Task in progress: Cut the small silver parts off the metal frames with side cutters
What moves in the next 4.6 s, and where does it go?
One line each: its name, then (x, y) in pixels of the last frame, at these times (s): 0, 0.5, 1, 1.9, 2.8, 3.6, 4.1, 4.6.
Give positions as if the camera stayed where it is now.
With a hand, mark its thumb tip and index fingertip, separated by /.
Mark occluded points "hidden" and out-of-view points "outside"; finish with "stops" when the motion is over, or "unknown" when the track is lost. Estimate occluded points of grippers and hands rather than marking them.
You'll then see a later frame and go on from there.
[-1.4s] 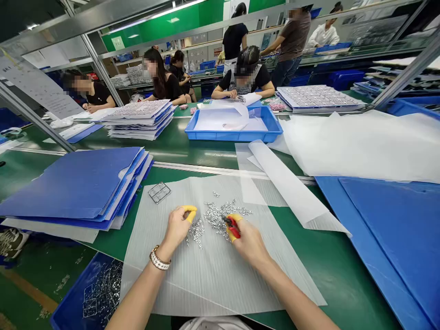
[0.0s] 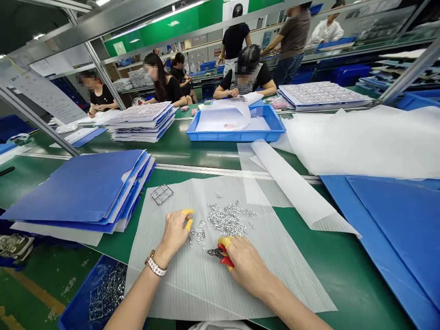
red-handled side cutters: (222, 256) (215, 251) (227, 228) (241, 226) (201, 220) (199, 226) (207, 205) (239, 210)
left hand: (190, 220)/(194, 214) (174, 221)/(178, 221) (196, 223)/(197, 221) (222, 230)/(226, 226) (187, 225)/(190, 225) (185, 215)/(184, 216) (188, 217)/(188, 215) (218, 217)/(219, 216)
right hand: (234, 255)/(223, 251) (221, 252)/(215, 250) (219, 232)/(218, 222) (236, 229)/(235, 216) (206, 219)/(198, 218) (206, 225)/(198, 226) (199, 211)/(198, 204) (227, 211)/(229, 205)

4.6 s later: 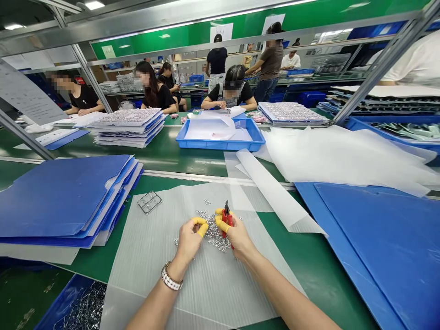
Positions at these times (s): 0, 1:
red-handled side cutters: (226, 216) (225, 227)
right hand: (215, 218)/(218, 211) (215, 228)/(217, 220)

